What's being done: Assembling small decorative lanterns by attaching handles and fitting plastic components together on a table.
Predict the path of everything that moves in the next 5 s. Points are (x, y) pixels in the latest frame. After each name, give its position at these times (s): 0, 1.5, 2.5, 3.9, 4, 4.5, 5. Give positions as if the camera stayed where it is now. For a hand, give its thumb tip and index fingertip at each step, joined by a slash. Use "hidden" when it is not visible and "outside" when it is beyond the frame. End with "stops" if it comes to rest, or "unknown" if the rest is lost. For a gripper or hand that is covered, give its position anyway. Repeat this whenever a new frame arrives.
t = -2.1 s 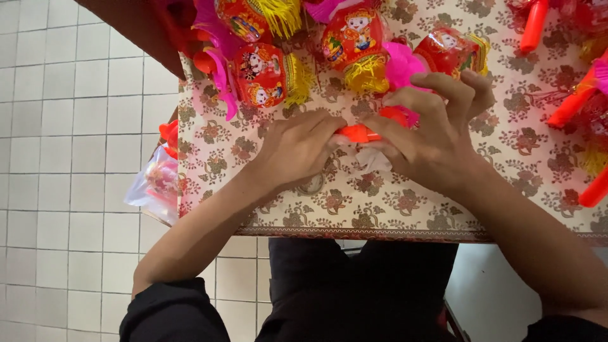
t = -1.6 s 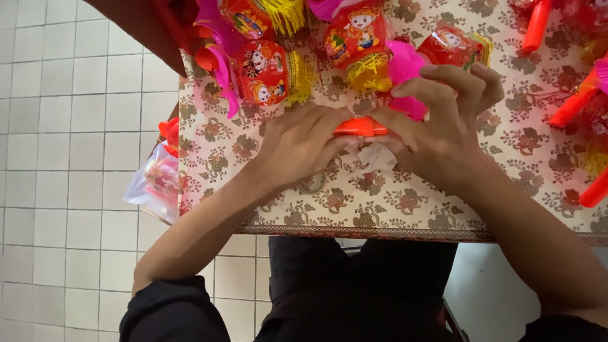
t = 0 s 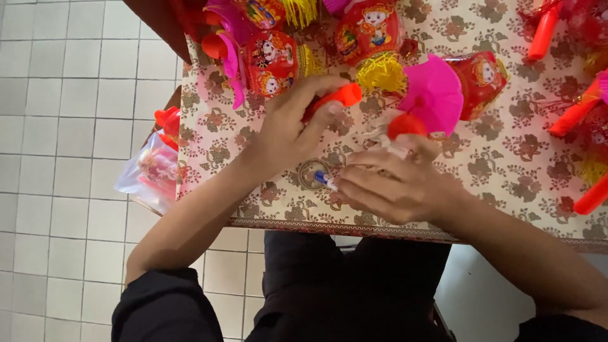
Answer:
red lantern with pink roof and yellow tassel: (465, 85) (465, 85) (465, 85) (467, 72) (462, 61) (464, 53) (466, 53)
orange plastic lantern handle: (333, 101) (330, 97) (310, 76) (353, 121) (354, 125) (360, 131) (354, 132)
left hand: (341, 105)/(348, 79) (369, 117)/(363, 125) (318, 89)/(316, 52) (352, 129)/(371, 100) (352, 136)/(371, 103) (355, 143)/(369, 119) (359, 146)/(370, 116)
right hand: (340, 187)/(341, 184) (368, 138)/(349, 132) (332, 186)/(329, 177) (416, 141)/(399, 130) (417, 122)/(406, 108) (393, 132)/(395, 127) (391, 133)/(385, 130)

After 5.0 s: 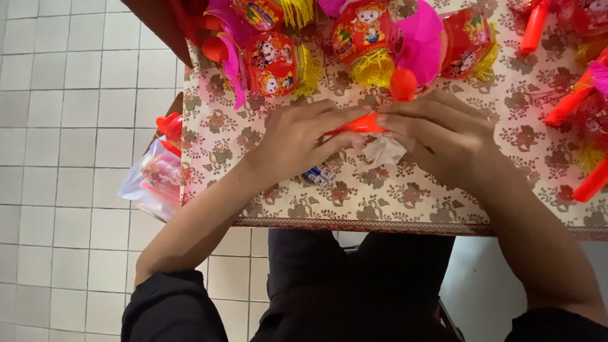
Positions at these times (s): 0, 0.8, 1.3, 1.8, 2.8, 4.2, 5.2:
red lantern with pink roof and yellow tassel: (456, 43) (458, 44) (461, 43) (460, 44) (461, 45) (461, 42) (370, 89)
orange plastic lantern handle: (351, 125) (347, 115) (349, 110) (348, 108) (363, 121) (340, 108) (306, 112)
left hand: (357, 140)/(367, 109) (354, 126)/(344, 106) (351, 121)/(343, 101) (346, 116)/(342, 100) (352, 118)/(344, 126) (352, 127)/(339, 101) (345, 121)/(336, 74)
right hand: (388, 125)/(382, 123) (388, 122)/(387, 112) (392, 118)/(391, 107) (390, 116)/(392, 111) (397, 120)/(412, 98) (469, 65)/(482, 2) (367, 117)/(419, 90)

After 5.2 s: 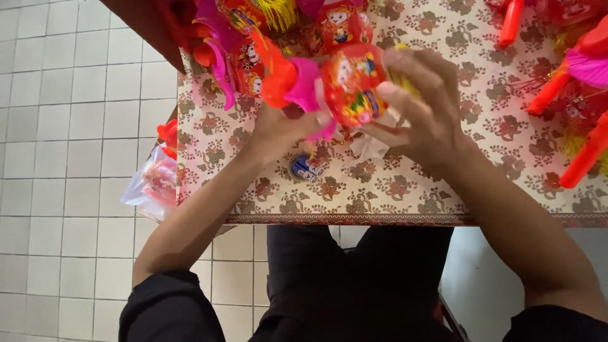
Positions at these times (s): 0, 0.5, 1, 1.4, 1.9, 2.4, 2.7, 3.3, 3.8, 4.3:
red lantern with pink roof and yellow tassel: (350, 85) (310, 47) (365, 121) (336, 113) (355, 87) (344, 84) (345, 73) (349, 70) (355, 68) (373, 96)
crumpled white tissue: (371, 143) (366, 121) (390, 103) (349, 127) (466, 113) (359, 106) (365, 98) (388, 90) (393, 104) hidden
left hand: (327, 117)/(318, 73) (301, 91)/(290, 72) (362, 166)/(339, 90) (351, 140)/(316, 76) (326, 103)/(321, 103) (337, 109)/(326, 104) (323, 100)/(322, 92) (317, 98)/(320, 92) (308, 98)/(318, 98) (343, 139)/(334, 99)
right hand: (350, 113)/(392, 82) (367, 124)/(355, 108) (382, 98)/(388, 74) (345, 122)/(335, 96) (489, 113)/(483, 99) (366, 108)/(360, 81) (378, 95)/(371, 87) (383, 102)/(387, 103) (396, 93)/(403, 96) (416, 65)/(407, 71)

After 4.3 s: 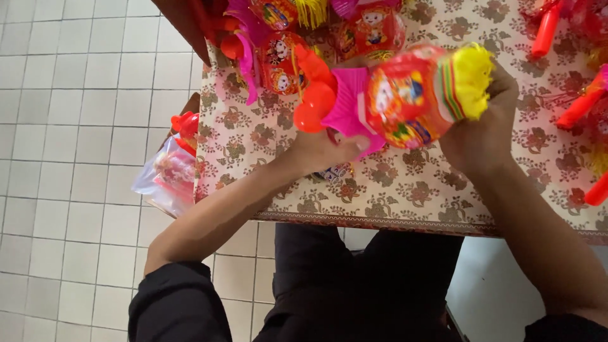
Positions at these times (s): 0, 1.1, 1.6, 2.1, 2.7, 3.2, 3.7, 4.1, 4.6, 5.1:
red lantern with pink roof and yellow tassel: (404, 100) (426, 154) (421, 113) (388, 126) (382, 108) (381, 100) (386, 97) (394, 116) (382, 92) (387, 91)
crumpled white tissue: hidden (444, 118) (504, 42) (401, 116) (413, 106) (424, 96) (437, 85) (427, 96) (392, 123) (414, 109)
left hand: (370, 142)/(363, 101) (391, 182)/(384, 109) (393, 161)/(366, 94) (396, 160)/(381, 122) (397, 155)/(366, 110) (393, 151)/(355, 93) (391, 141)/(351, 94) (391, 158)/(366, 128) (388, 145)/(351, 78) (374, 129)/(364, 95)
right hand: (453, 71)/(444, 77) (512, 92)/(429, 122) (508, 37)/(516, 47) (414, 108)/(392, 99) (402, 109)/(416, 61) (374, 112)/(377, 87) (430, 99)/(448, 40) (435, 105)/(415, 64) (388, 111)/(400, 76) (424, 94)/(431, 58)

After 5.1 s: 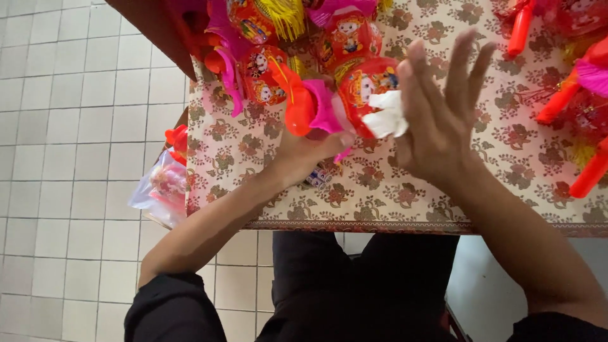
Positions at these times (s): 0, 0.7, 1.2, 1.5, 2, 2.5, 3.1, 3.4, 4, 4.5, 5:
red lantern with pink roof and yellow tassel: (363, 97) (355, 81) (357, 86) (352, 83) (369, 113) (338, 71) (327, 55) (352, 87) (402, 69) (422, 67) (437, 63)
orange plastic lantern handle: hidden hidden hidden hidden hidden hidden hidden hidden (218, 100) (176, 82) (188, 80)
crumpled white tissue: (387, 114) (350, 133) (368, 131) (386, 128) (386, 125) (387, 121) (366, 109) (347, 128) stops
left hand: (352, 134)/(342, 102) (320, 110)/(340, 102) (310, 110)/(339, 100) (302, 104)/(340, 89) (327, 137)/(352, 105) (327, 125)/(298, 77) (321, 115)/(263, 39) (346, 132)/(313, 91) (291, 107)/(288, 71) (256, 77)/(277, 52) (251, 85)/(274, 78)
right hand: (400, 98)/(401, 64) (371, 88)/(368, 89) (394, 137)/(402, 129) (385, 125)/(402, 120) (405, 84)/(418, 82) (387, 125)/(393, 88) (370, 121)/(370, 114) (421, 85)/(418, 58) (434, 67)/(419, 55) (485, 65)/(426, 24) (498, 57)/(420, 31)

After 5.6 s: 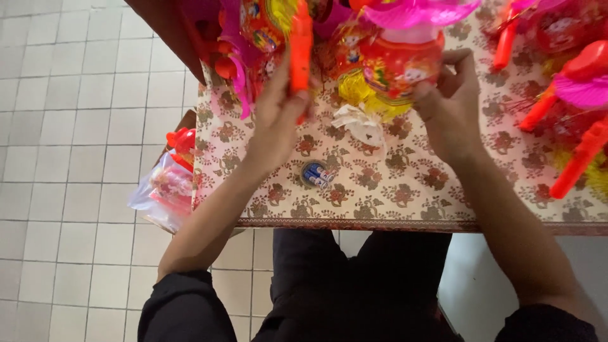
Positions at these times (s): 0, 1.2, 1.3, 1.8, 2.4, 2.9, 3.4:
red lantern with pink roof and yellow tassel: (401, 55) outside outside outside stops
orange plastic lantern handle: (300, 59) outside outside outside stops
red lantern with pink roof and yellow tassel: (351, 49) (351, 49) (351, 49) (351, 49) outside outside outside
left hand: (307, 92)/(297, 43) (427, 9)/outside (428, 5)/outside (432, 4)/outside (358, 6)/outside (361, 48)/(369, 24) (366, 57)/(333, 4)
right hand: (417, 90)/(433, 67) outside outside outside (376, 27)/outside (365, 40)/outside (483, 7)/outside

